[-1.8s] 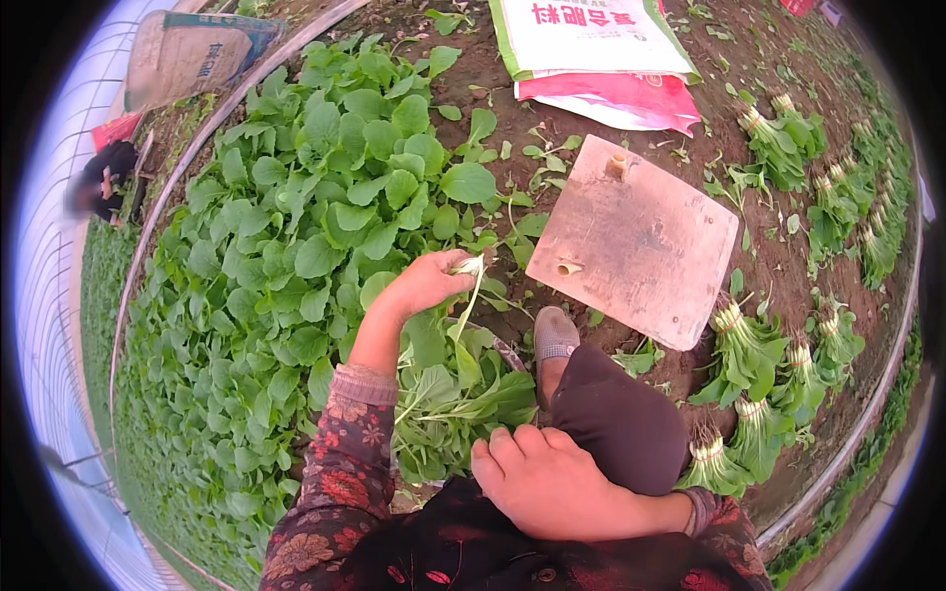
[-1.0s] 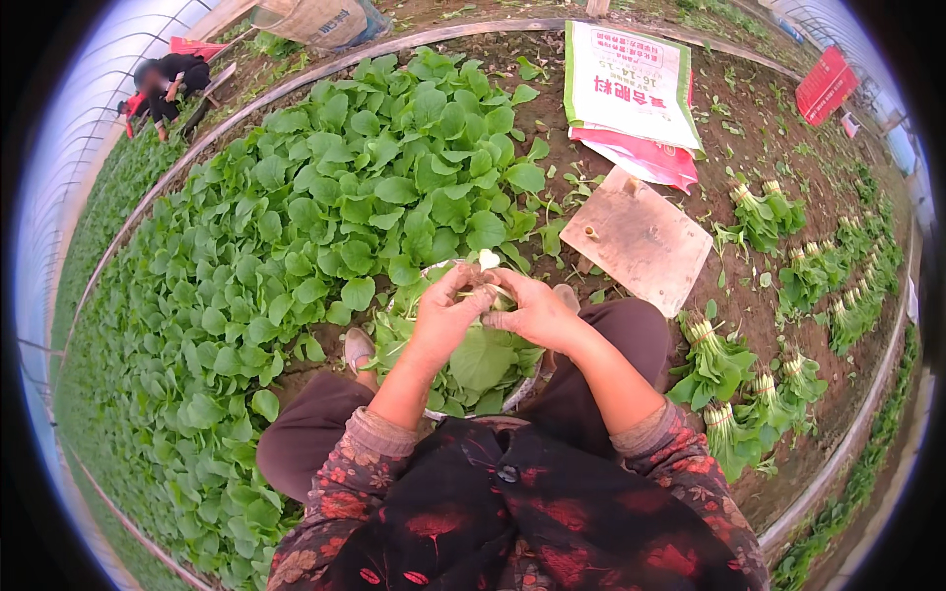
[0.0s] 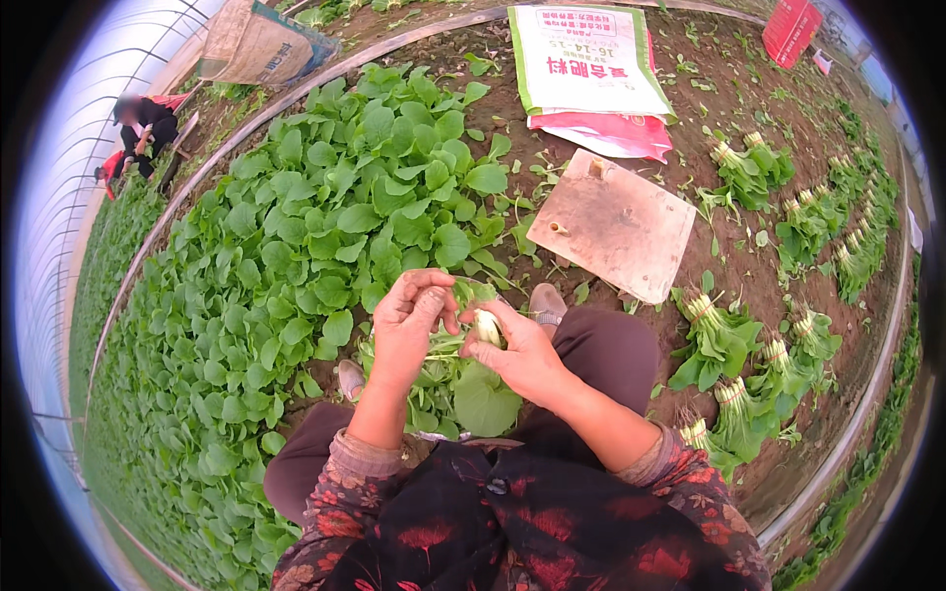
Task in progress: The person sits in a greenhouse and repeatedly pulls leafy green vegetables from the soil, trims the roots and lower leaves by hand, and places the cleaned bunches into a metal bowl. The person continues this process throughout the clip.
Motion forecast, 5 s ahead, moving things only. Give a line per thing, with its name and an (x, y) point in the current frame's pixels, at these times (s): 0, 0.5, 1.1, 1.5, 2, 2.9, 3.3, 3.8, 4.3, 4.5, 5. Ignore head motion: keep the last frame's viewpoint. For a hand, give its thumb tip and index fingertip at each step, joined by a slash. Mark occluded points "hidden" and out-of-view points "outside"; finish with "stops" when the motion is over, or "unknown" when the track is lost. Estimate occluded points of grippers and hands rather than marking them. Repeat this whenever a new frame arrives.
bunch of leafy greens: (485, 369) (521, 319) (520, 295) (519, 301) (508, 315) (486, 343) (509, 373) (491, 413) (521, 407) (524, 408) (505, 407)
handful of leafy greens: hidden hidden hidden hidden hidden (425, 259) (405, 336) (421, 348) (417, 350) (447, 339) (440, 336)
left hand: (441, 294)/(447, 282) (505, 266)/(505, 262) (465, 263)/(463, 265) (448, 263)/(442, 259) (439, 265)/(436, 267) (434, 262)/(426, 239) (375, 305)/(380, 278) (395, 313)/(390, 277) (320, 283)/(311, 269) (351, 311)/(345, 300) (418, 311)/(428, 295)
right hand: (468, 347)/(465, 317) (503, 323)/(503, 298) (499, 305)/(502, 281) (494, 310)/(498, 291) (492, 311)/(496, 293) (483, 318)/(480, 296) (489, 322)/(491, 307) (447, 384)/(438, 326) (468, 390)/(452, 341) (477, 378)/(459, 330) (456, 375)/(443, 332)

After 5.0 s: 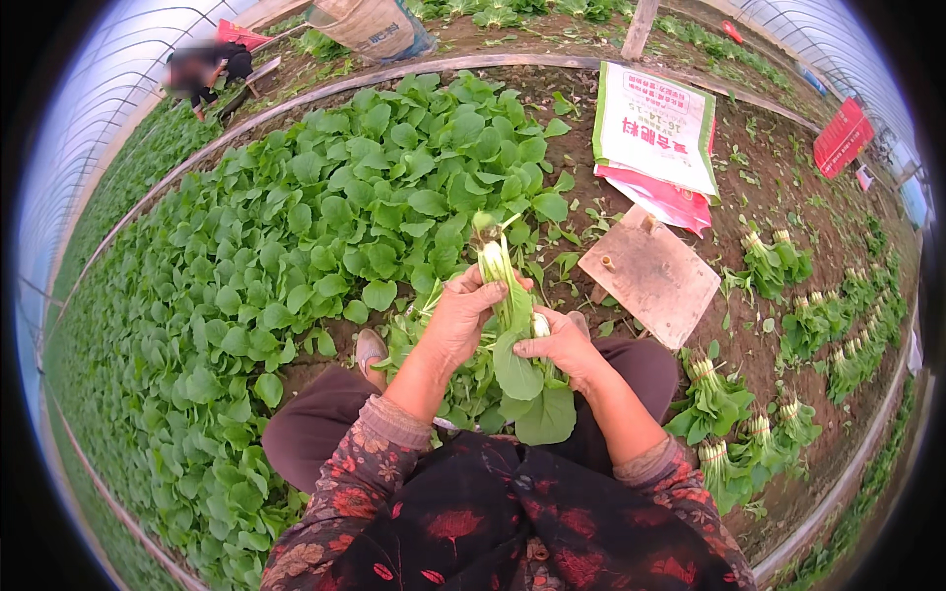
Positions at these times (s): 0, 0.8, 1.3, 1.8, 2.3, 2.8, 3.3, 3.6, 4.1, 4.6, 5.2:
bunch of leafy greens: (545, 390) (553, 342) (537, 354) (532, 352) (507, 361) (510, 385) (534, 339) (580, 272) (574, 254) (567, 244) (573, 269)
handful of leafy greens: (510, 310) (485, 332) (449, 328) (500, 343) hidden hidden hidden hidden hidden hidden hidden
left hand: (503, 281)/(511, 272) (491, 296)/(494, 280) (464, 300)/(459, 286) (516, 319)/(514, 295) (477, 328)/(482, 306) (464, 304)/(466, 291) (432, 237)/(429, 234) (470, 332)/(466, 324) (470, 281)/(468, 282) (434, 291)/(432, 294) (443, 283)/(439, 275)
right hand: (512, 349)/(508, 311) (560, 290)/(564, 289) (503, 318)/(508, 299) (523, 308)/(507, 286) (526, 325)/(504, 300) (507, 333)/(498, 327) (519, 291)/(516, 274) (575, 230)/(576, 215) (578, 257)/(581, 242) (572, 251)/(575, 237) (564, 255)/(563, 241)

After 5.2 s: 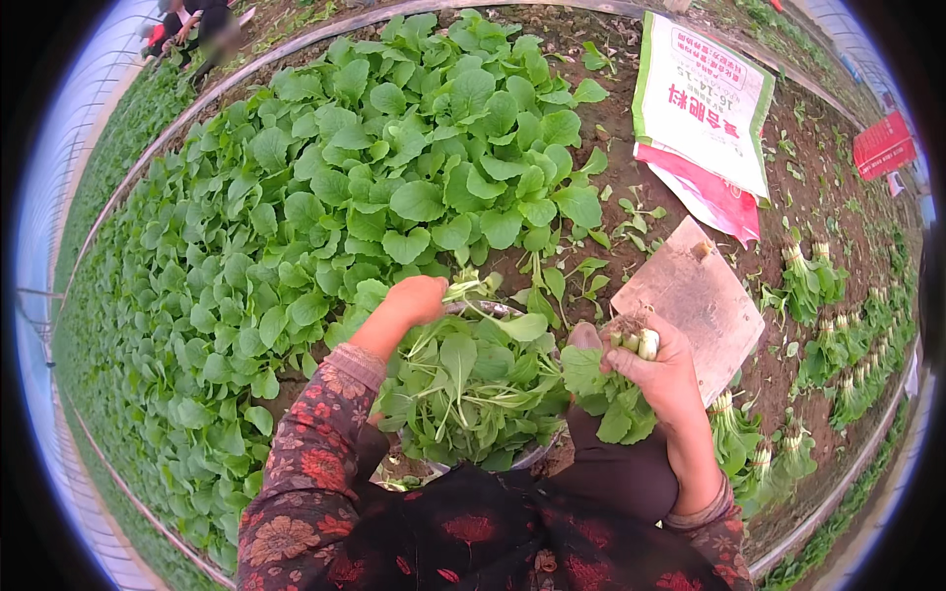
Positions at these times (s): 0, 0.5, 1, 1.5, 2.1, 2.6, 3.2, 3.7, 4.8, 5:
bunch of leafy greens: (616, 380) (605, 416) (520, 465) (516, 440) (553, 448) (547, 448) (543, 462) (552, 453) (549, 456) (538, 453)
handful of leafy greens: (436, 303) (442, 357) (412, 379) (441, 379) (498, 373) (493, 376) (485, 388) (465, 397) (507, 408) (413, 399)
left hand: (442, 308)/(437, 294) (447, 335)/(454, 309) (413, 343)/(405, 323) (397, 327)/(390, 306) (403, 339)/(382, 289) (372, 321)/(373, 314) (377, 317)/(381, 312) (470, 380)/(473, 346) (520, 408)/(528, 379) (448, 399)/(456, 384)
right hand: (607, 354)/(610, 330) (579, 385)/(585, 346) (489, 447)/(480, 417) (497, 429)/(492, 414) (535, 428)/(537, 419) (533, 432)/(532, 422) (522, 446)/(522, 427) (524, 410)/(522, 371) (548, 405)/(539, 369) (577, 400)/(571, 370)

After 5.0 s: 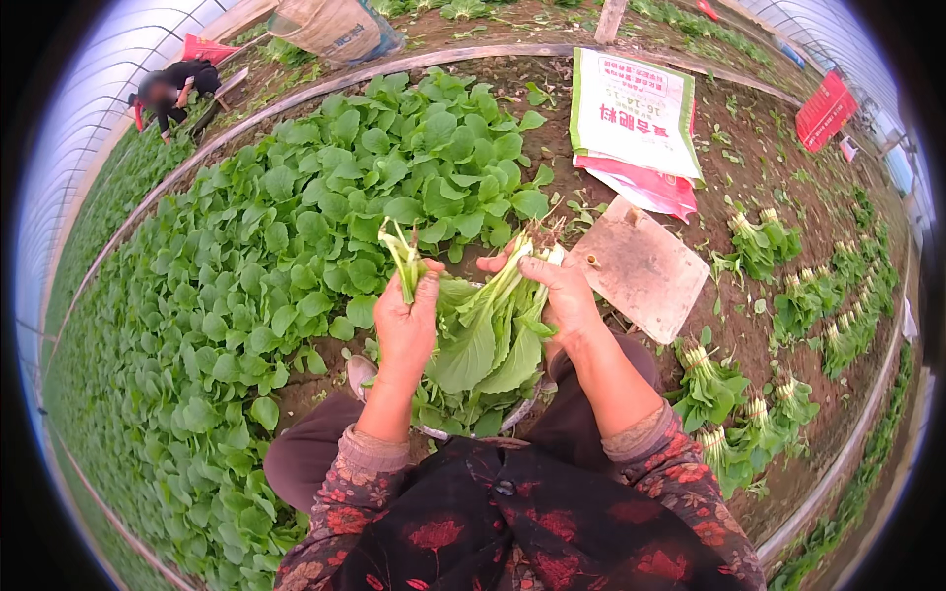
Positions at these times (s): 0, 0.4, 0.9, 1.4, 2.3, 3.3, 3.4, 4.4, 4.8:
bunch of leafy greens: (503, 318) (523, 316) (504, 318) (499, 320) (513, 322) (533, 264) (530, 262) (524, 266) (518, 263)
handful of leafy greens: (408, 281) (497, 279) hidden hidden hidden hidden hidden hidden hidden
left hand: (432, 275)/(437, 270) (502, 294)/(488, 280) (479, 279)/(465, 263) (473, 271)/(474, 268) (512, 297)/(507, 263) (421, 286)/(420, 285) (418, 284)/(418, 283) (411, 293)/(405, 278) (396, 286)/(393, 273)
right hand: (518, 261)/(511, 247) (521, 254)/(518, 236) (494, 277)/(496, 244) (486, 286)/(485, 252) (503, 268)/(500, 245) (549, 263)/(553, 239) (546, 260)/(553, 239) (533, 268)/(543, 254) (527, 270)/(535, 250)

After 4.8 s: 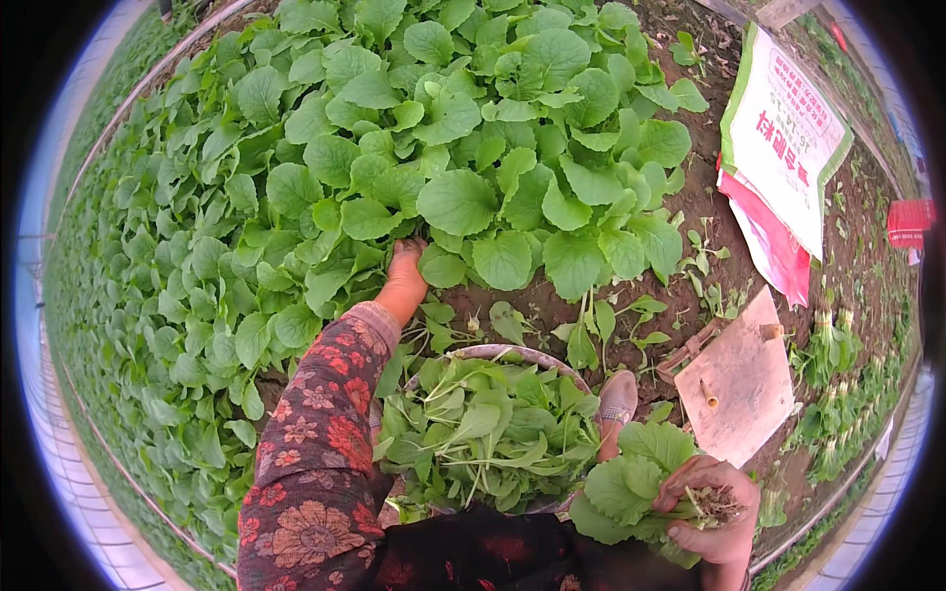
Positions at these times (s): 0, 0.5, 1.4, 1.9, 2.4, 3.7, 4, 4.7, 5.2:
bunch of leafy greens: (650, 495) (652, 497) outside outside (571, 579) outside outside outside (621, 587)
handful of leafy greens: (355, 273) (360, 280) (444, 345) (502, 539) (559, 578) (582, 582) (583, 582) (551, 584) hidden
left hand: (419, 267)/(419, 243) (421, 277)/(418, 266) (477, 361)/(458, 317) (551, 536)/(551, 513) outside/(614, 576) outside/(554, 578) (458, 559)/(457, 552) (574, 589)/(601, 549) (635, 562)/(672, 543)
right hand: (658, 534)/(683, 486) (656, 536)/(679, 488) outside/(652, 581) outside/(588, 568) (550, 579)/(553, 553) outside/(572, 578) outside/(576, 588) outside/(645, 575) (649, 589)/(674, 546)

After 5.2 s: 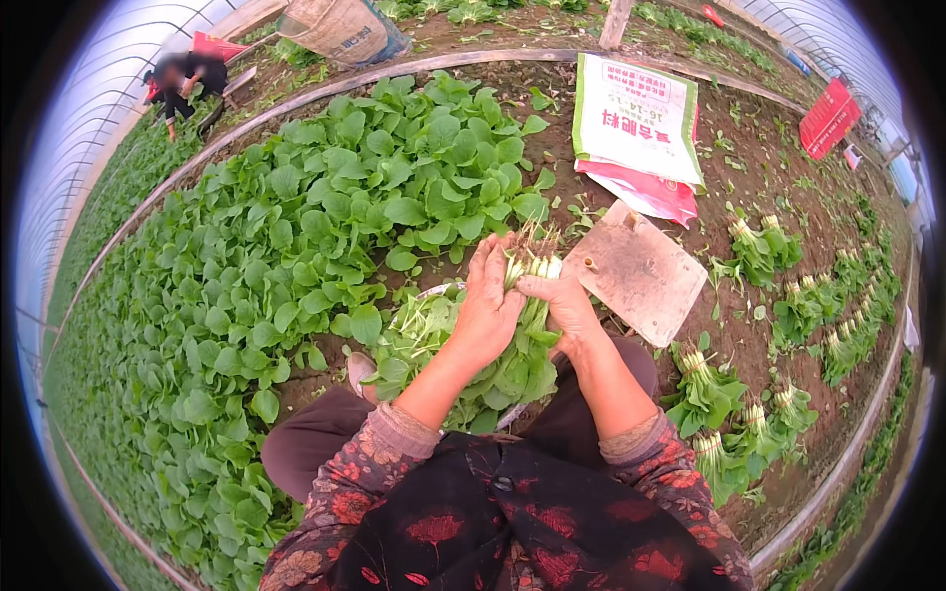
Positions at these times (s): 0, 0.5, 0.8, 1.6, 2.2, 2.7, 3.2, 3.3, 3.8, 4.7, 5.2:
bunch of leafy greens: (525, 322) (524, 319) (519, 319) (514, 316) (527, 293) (533, 274) (505, 254) (507, 257) (510, 261) (524, 264) (516, 274)
handful of leafy greens: hidden hidden hidden hidden hidden hidden hidden hidden (368, 289) (357, 296) (404, 246)
left hand: (516, 289)/(503, 236) (514, 301)/(489, 243) (509, 293)/(493, 246) (515, 302)/(493, 262) (536, 313)/(516, 265) (415, 295)/(410, 289) (391, 307)/(387, 306) (393, 305)/(392, 307) (400, 272)/(397, 268) (392, 287)/(387, 289) (428, 231)/(428, 224)
right hand: (519, 279)/(519, 251) (515, 271)/(519, 245) (505, 272)/(510, 245) (511, 269)/(516, 240) (533, 263)/(527, 242) (554, 244)/(564, 225) (520, 239)/(538, 228) (521, 245)/(538, 232) (523, 259)/(534, 242) (536, 276)/(537, 254) (524, 277)/(522, 247)

